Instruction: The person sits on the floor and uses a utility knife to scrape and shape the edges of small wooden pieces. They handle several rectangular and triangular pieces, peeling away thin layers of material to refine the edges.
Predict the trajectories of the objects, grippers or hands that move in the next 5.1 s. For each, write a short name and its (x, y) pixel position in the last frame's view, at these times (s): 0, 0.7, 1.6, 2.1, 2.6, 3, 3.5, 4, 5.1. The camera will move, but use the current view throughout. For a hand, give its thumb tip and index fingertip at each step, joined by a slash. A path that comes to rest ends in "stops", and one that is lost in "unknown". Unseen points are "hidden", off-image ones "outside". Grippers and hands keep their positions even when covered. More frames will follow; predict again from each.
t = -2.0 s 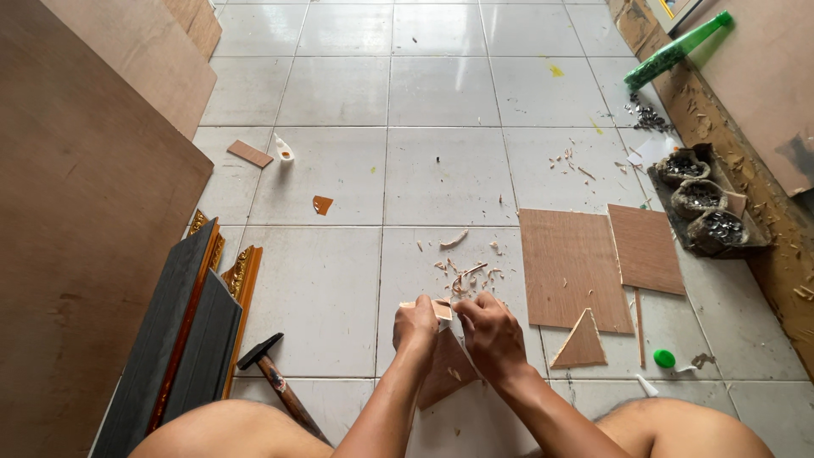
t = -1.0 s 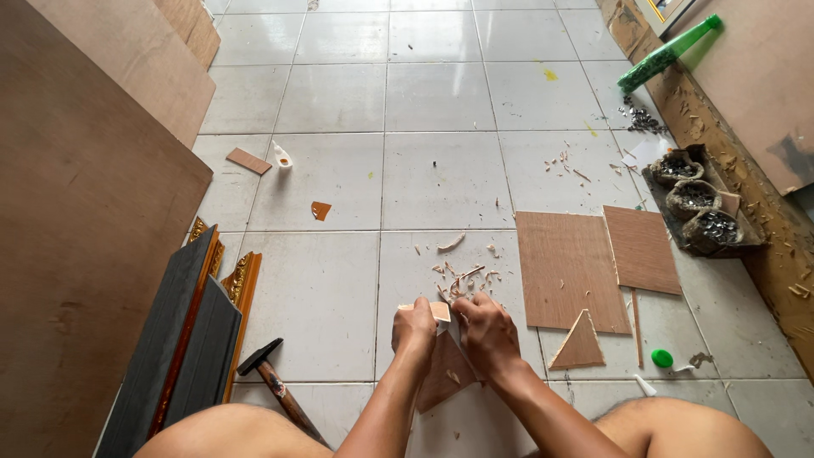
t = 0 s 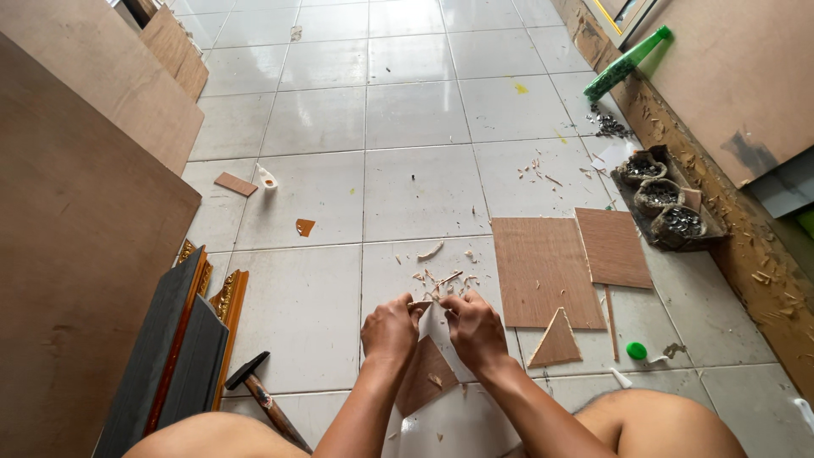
triangular plywood piece: (418, 307) (416, 314) (413, 315) (412, 314) (413, 303) (420, 307) (419, 310) (418, 307) (499, 261)
utility knife blade: (440, 302) (443, 302) (433, 314) (431, 308) (443, 305) (446, 300) (436, 307) (434, 313) (474, 344)
left hand: (417, 313)/(412, 312) (403, 304)/(407, 311) (398, 316)/(408, 316) (397, 316)/(407, 316) (402, 301)/(401, 309) (410, 319)/(414, 311) (406, 325)/(404, 328) (405, 326)/(402, 325) (407, 238)/(378, 225)
right hand: (450, 314)/(442, 307) (448, 316)/(444, 306) (438, 320)/(433, 317) (438, 313)/(435, 316) (452, 321)/(449, 313) (454, 314)/(454, 305) (438, 315)/(434, 301) (442, 328)/(432, 315) (508, 269)/(510, 269)

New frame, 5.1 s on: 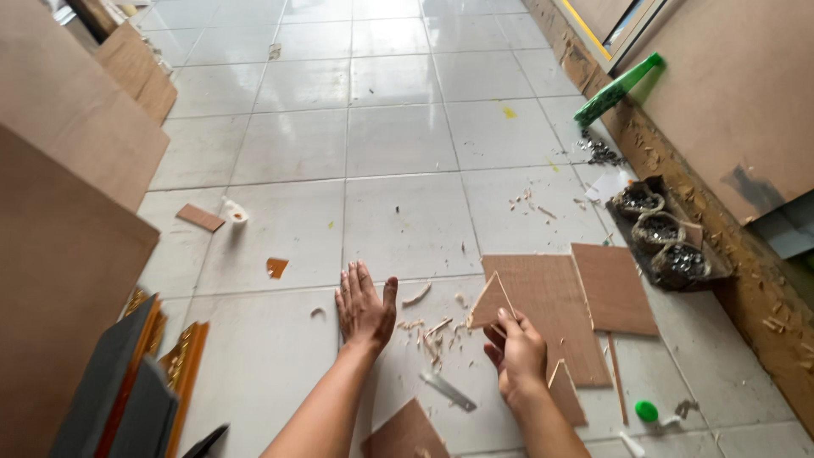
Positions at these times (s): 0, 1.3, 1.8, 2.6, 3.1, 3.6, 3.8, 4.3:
triangular plywood piece: (491, 304) (551, 362) (555, 380) stops
utility knife blade: (448, 391) (448, 391) (467, 403) (487, 367) (628, 317) (642, 327) (583, 319) (414, 347)
small square plywood piece: (406, 435) (426, 443) (415, 428) (440, 432) hidden hidden hidden (444, 451)
rectangular plywood piece: (614, 289) (614, 289) (614, 289) (614, 289) (614, 289) (609, 271) (528, 278) (376, 339)
pile of wood shavings: (431, 333) (470, 372) stops
left hand: (391, 278)/(359, 263) (431, 430)/(425, 402) outside/(381, 399) (413, 426)/(423, 412) (562, 322)/(557, 315) (583, 299)/(591, 284) (489, 293)/(497, 286) (348, 340)/(332, 291)
right hand: (501, 312)/(503, 312) (573, 357)/(561, 357) (480, 415)/(471, 394) (485, 374)/(500, 337) (630, 314)/(641, 300) (639, 330)/(643, 320) (585, 325)/(583, 305) (417, 345)/(425, 367)

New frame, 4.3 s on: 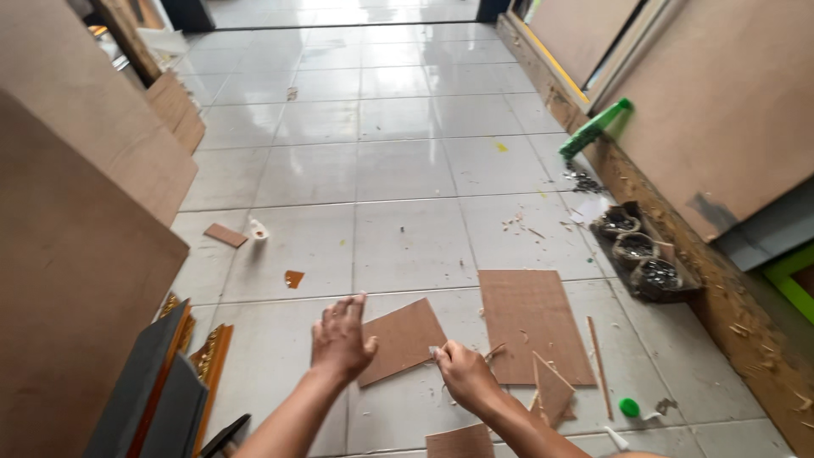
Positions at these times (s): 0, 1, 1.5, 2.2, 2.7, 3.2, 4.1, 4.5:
utility knife blade: (434, 351) (417, 323) (398, 300) (386, 276) (388, 285) (412, 311) (462, 363) (466, 344)
rectangular plywood piece: (401, 340) (377, 326) (382, 330) (382, 330) (383, 330) (380, 329) (383, 328) (406, 327)
left hand: (374, 340)/(362, 295) (395, 364)/(373, 332) (383, 378)/(374, 320) (397, 373)/(378, 323) (398, 372)/(380, 322) (399, 372)/(378, 320) (388, 373)/(370, 335) (399, 351)/(383, 340)
right hand: (437, 347)/(443, 369) (422, 318)/(427, 338) (400, 297)/(409, 310) (398, 279)/(398, 292) (396, 288)/(399, 300) (404, 315)/(411, 325) (457, 381)/(472, 345) (425, 351)/(422, 367)

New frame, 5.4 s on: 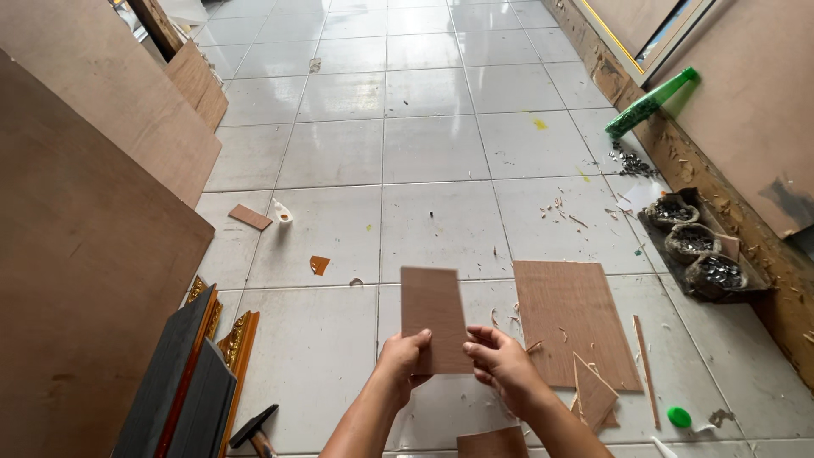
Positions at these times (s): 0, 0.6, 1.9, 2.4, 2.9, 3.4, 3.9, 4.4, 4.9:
utility knife blade: hidden hidden (490, 337) (454, 298) (433, 276) (431, 277) (434, 278) (433, 286) (442, 306)
rectangular plywood piece: (435, 321) (431, 297) (417, 323) stops
left hand: (427, 334)/(430, 330) (425, 301)/(438, 313) (427, 356)/(402, 307) (436, 375)/(425, 333) (436, 374)/(426, 341) (436, 375)/(426, 343) (437, 375)/(426, 343) (437, 374)/(428, 340) (437, 372)/(427, 336)
right hand: (465, 345)/(467, 331) (479, 326)/(467, 321) (492, 352)/(502, 342) (461, 303)/(463, 311) (432, 278)/(442, 287) (432, 276)/(441, 289) (435, 278)/(443, 291) (436, 289)/(441, 303) (443, 307)/(450, 318)

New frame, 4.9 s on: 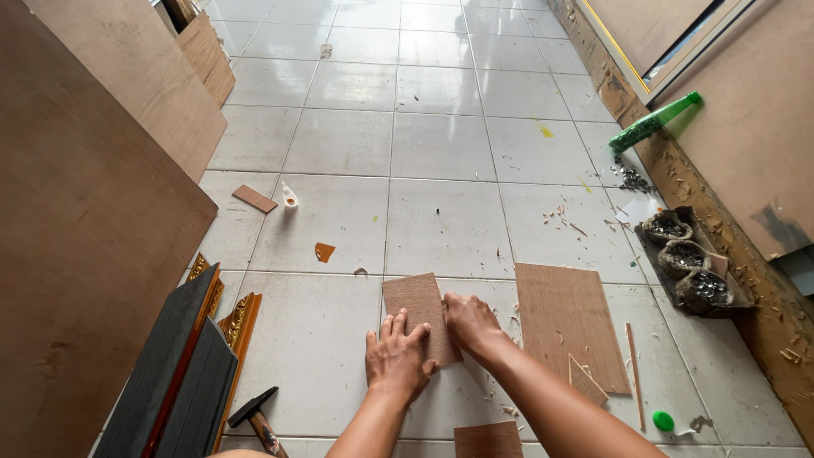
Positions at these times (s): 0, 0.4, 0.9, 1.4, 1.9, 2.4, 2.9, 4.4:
utility knife blade: (444, 302) (455, 337) (472, 389) hidden hidden hidden hidden (524, 398)
rectangular plywood piece: (421, 322) (419, 323) (421, 322) (420, 335) (443, 324) (432, 315) (443, 328) (459, 344)
thin tapered plywood strip: hidden hidden hidden hidden hidden hidden (468, 359) (480, 371)
left hand: (435, 365)/(426, 329) (435, 366)/(425, 332) (434, 364)/(426, 328) (421, 339)/(391, 354) (466, 335)/(455, 335) (446, 330)/(417, 319) (445, 343)/(427, 327) (471, 335)/(450, 329)
right hand: (445, 302)/(451, 314) (450, 334)/(457, 341) (472, 395)/(482, 410) (456, 362)/(459, 345) (479, 349)/(474, 341) (461, 358)/(463, 351) (477, 344)/(472, 337) (492, 329)/(490, 334)

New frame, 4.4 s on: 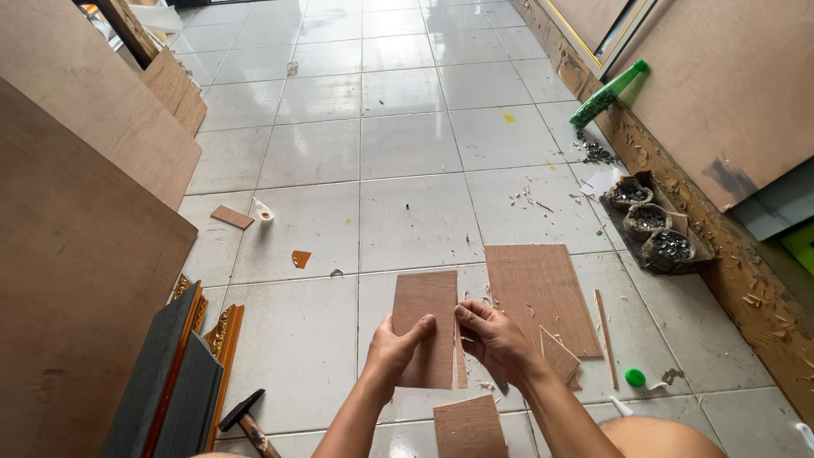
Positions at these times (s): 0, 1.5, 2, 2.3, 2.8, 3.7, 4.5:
utility knife blade: (493, 371) (479, 351) (422, 301) (404, 287) (393, 291) (429, 361) (442, 384)
rectangular plywood piece: (425, 328) (423, 325) (409, 311) (396, 312) (390, 316) (405, 313) (405, 306)
thin tapered plywood strip: (459, 354) (531, 251) stops
left hand: (432, 317)/(418, 316) (420, 378)/(403, 325) (402, 344)/(387, 309) (397, 343)/(389, 333) (398, 341)/(391, 339) (398, 342)/(391, 338) (391, 312)/(371, 305)
right hand: (457, 310)/(457, 316) (476, 359)/(484, 360) (425, 313)/(437, 292) (411, 293)/(415, 300) (397, 294)/(408, 295) (429, 370)/(447, 365) (414, 307)/(427, 289)

